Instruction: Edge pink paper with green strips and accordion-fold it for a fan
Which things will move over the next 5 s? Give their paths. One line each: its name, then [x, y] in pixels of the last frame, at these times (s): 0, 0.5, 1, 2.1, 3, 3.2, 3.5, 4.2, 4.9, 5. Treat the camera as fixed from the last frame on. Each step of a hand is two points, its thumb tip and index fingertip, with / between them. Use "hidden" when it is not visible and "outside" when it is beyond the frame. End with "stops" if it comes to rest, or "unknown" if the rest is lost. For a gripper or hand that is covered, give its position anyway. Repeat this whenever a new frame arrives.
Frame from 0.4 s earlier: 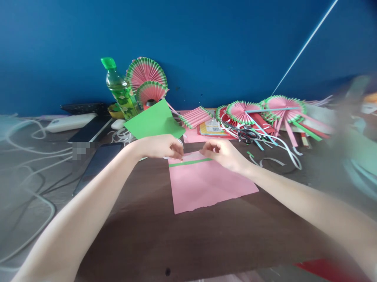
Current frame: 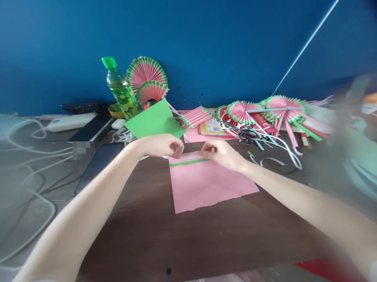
left hand: [178, 158]/[178, 158] [176, 160]/[176, 163] [174, 161]/[176, 165] [168, 160]/[175, 165] [172, 163]/[174, 165] [173, 164]/[174, 166] [172, 164]/[175, 165] [173, 164]/[175, 165] [171, 159]/[175, 162] [171, 158]/[175, 161]
right hand: [197, 153]/[203, 157] [198, 155]/[201, 158] [196, 159]/[199, 159] stops

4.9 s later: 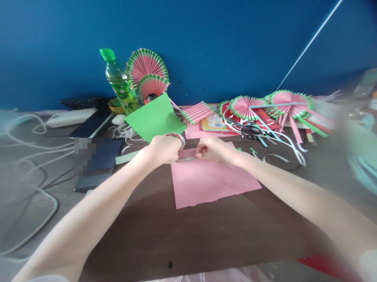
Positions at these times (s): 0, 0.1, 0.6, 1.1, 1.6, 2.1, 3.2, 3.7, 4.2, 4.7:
roll of white double-sided tape: [176, 139] [175, 139] [175, 139] [175, 139] [175, 139] [171, 140] [171, 140] [171, 140] [170, 140] [166, 138]
left hand: [172, 155]/[176, 158] [172, 154]/[176, 157] [175, 157]/[173, 160] [175, 158]/[172, 160] [169, 157]/[172, 161] [160, 156]/[163, 159] [171, 161]/[165, 162] [170, 161]/[165, 163] [170, 156]/[165, 161] [186, 158]/[180, 157]
right hand: [198, 156]/[199, 157] [199, 156]/[199, 157] [197, 156]/[198, 157] [198, 156]/[200, 157] [199, 156]/[201, 157] [197, 157]/[201, 157] [197, 156]/[201, 157] [198, 157]/[204, 154] stops

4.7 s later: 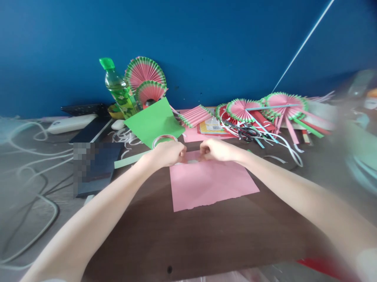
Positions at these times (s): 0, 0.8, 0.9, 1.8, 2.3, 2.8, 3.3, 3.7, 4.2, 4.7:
roll of white double-sided tape: [165, 142] [174, 141] [175, 141] [176, 141] [179, 136] [184, 131] [187, 126] [172, 124] [167, 144] [164, 141]
short piece of white tape: hidden hidden hidden hidden hidden hidden hidden [176, 148] [195, 141] [202, 144]
right hand: [200, 160]/[205, 158] [195, 149]/[196, 149] [197, 140]/[193, 138] [199, 130]/[205, 131] [203, 125]/[209, 126] [198, 134]/[205, 136] [199, 140]/[202, 144] [194, 154]/[191, 156] [199, 127]/[212, 123] [200, 131]/[209, 125]

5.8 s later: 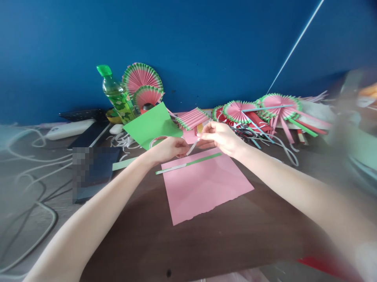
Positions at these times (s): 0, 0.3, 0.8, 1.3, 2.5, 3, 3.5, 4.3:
green paper strip: [189, 164] [189, 164] [189, 164] [189, 164] [189, 164] [189, 164] [189, 164] [197, 160]
short piece of white tape: [192, 147] [192, 148] [201, 154] [202, 157] [206, 157] stops
left hand: [189, 151]/[188, 155] [190, 151]/[188, 156] [192, 157]/[192, 160] [193, 159]/[192, 162] [196, 157]/[195, 162] [196, 157]/[195, 161] [196, 157]/[194, 161] [194, 160]/[190, 160]
right hand: [197, 136]/[205, 133] [199, 135]/[205, 133] [210, 151]/[214, 150] [216, 155]/[215, 156] [220, 153]/[221, 155] stops

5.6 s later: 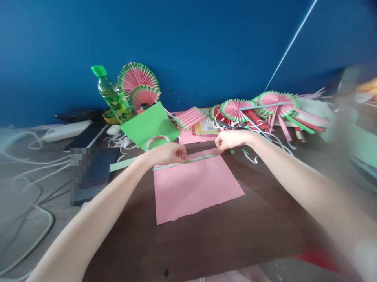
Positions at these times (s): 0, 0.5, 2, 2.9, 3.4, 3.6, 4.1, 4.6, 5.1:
green paper strip: [188, 161] [187, 161] [193, 150] [188, 146] stops
short piece of white tape: [201, 157] [202, 158] [194, 149] hidden hidden hidden hidden hidden hidden
left hand: [183, 162]/[183, 162] [185, 157]/[186, 158] [191, 153]/[189, 159] [186, 149]/[192, 151] [188, 149]/[194, 150] stops
right hand: [216, 155]/[223, 153] [215, 149]/[219, 149] [201, 149]/[199, 153] [193, 144]/[190, 147] stops

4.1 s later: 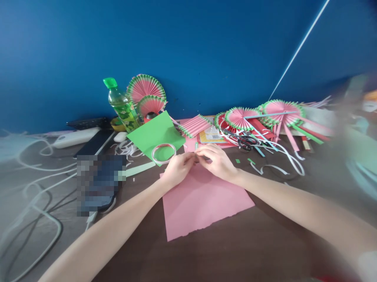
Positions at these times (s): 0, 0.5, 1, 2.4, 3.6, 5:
left hand: [194, 158]/[200, 160] [194, 158]/[200, 160] [195, 160]/[202, 159] [193, 157]/[199, 157] [195, 156]/[198, 147] [193, 152]/[193, 148]
right hand: [199, 156]/[196, 159] [199, 156]/[195, 158] [199, 156]/[195, 158] [216, 136]/[215, 137] [204, 147]/[198, 149] [204, 153]/[195, 154]

